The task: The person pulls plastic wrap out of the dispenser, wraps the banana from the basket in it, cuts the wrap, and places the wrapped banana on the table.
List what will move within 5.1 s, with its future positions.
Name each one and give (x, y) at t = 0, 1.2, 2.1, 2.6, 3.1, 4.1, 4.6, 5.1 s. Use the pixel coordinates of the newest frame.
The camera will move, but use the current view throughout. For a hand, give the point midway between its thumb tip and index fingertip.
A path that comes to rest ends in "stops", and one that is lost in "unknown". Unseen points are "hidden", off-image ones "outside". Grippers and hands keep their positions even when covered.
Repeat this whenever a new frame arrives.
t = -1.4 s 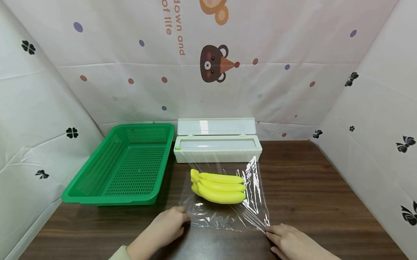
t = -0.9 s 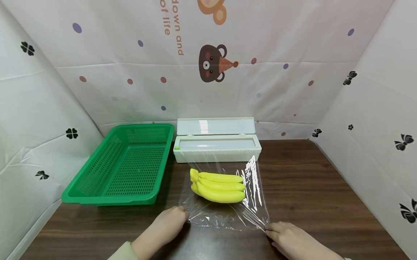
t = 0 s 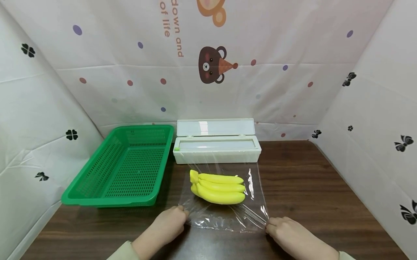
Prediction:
clear plastic wrap sheet: (224, 196) (224, 196) (223, 188) (222, 184) (222, 183) (221, 182) stops
left hand: (182, 225) (181, 220) (182, 208) (184, 202) (186, 196) (186, 192) (188, 195) (188, 194)
right hand: (275, 237) (272, 234) (271, 216) (269, 204) (269, 197) (261, 193) (258, 193) (248, 192)

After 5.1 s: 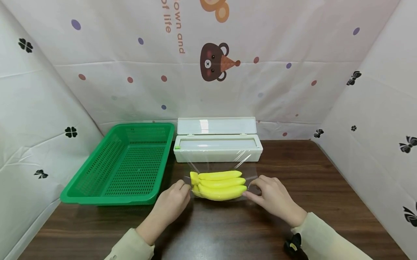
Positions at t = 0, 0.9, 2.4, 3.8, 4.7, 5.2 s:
left hand: (189, 194) (190, 191) (198, 188) (200, 179) stops
right hand: (249, 192) (245, 187) (243, 188) (244, 179) stops

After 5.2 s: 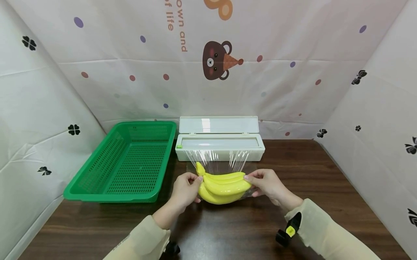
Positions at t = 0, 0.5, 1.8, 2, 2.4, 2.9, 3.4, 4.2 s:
bunch of yellow bananas: (223, 188) (222, 186) (220, 180) (219, 179) (219, 177) stops
clear plastic wrap sheet: (223, 179) (222, 178) (220, 174) (221, 174) stops
left hand: (202, 181) (201, 178) (201, 171) (200, 169) (198, 168) (217, 176) (219, 181) (217, 178)
right hand: (247, 179) (246, 178) (236, 177) (236, 176) (235, 174) (236, 174) (236, 174) (227, 180)

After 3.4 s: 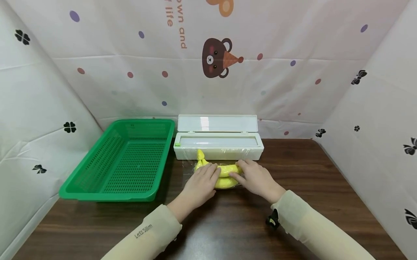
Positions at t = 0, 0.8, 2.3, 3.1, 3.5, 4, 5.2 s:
bunch of yellow bananas: (220, 175) (218, 174) (220, 174) (220, 176) (221, 179) (221, 182) (221, 188)
clear plastic wrap sheet: (220, 170) (219, 170) (220, 170) (220, 171) (221, 173) (221, 175) (222, 180)
right hand: (235, 173) (226, 179) (224, 173) (224, 176) (225, 181) (228, 184) (228, 191)

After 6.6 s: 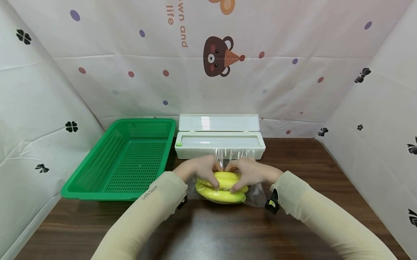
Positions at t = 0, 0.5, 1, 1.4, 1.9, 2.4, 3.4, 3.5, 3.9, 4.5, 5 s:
bunch of yellow bananas: (222, 187) (220, 185) (220, 184) (220, 184) (221, 183) (222, 183) (223, 180) (223, 180) (222, 178) stops
left hand: (220, 186) (221, 183) (222, 182) (223, 180) (221, 169) (220, 184) (220, 180) (220, 179) (222, 177) stops
right hand: (228, 184) (227, 184) (226, 188) (226, 187) (227, 185) (226, 184) (227, 179) (226, 181) (224, 181) (223, 177) (224, 174)

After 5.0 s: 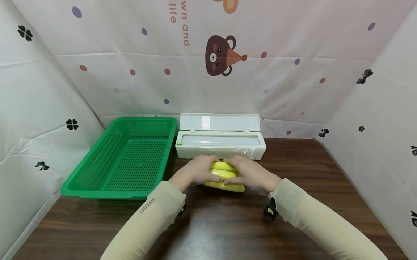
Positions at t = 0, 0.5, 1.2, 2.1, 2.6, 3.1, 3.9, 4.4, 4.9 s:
right hand: (225, 174) (226, 172) (227, 174) (236, 172) (244, 165) (254, 156) (232, 173) stops

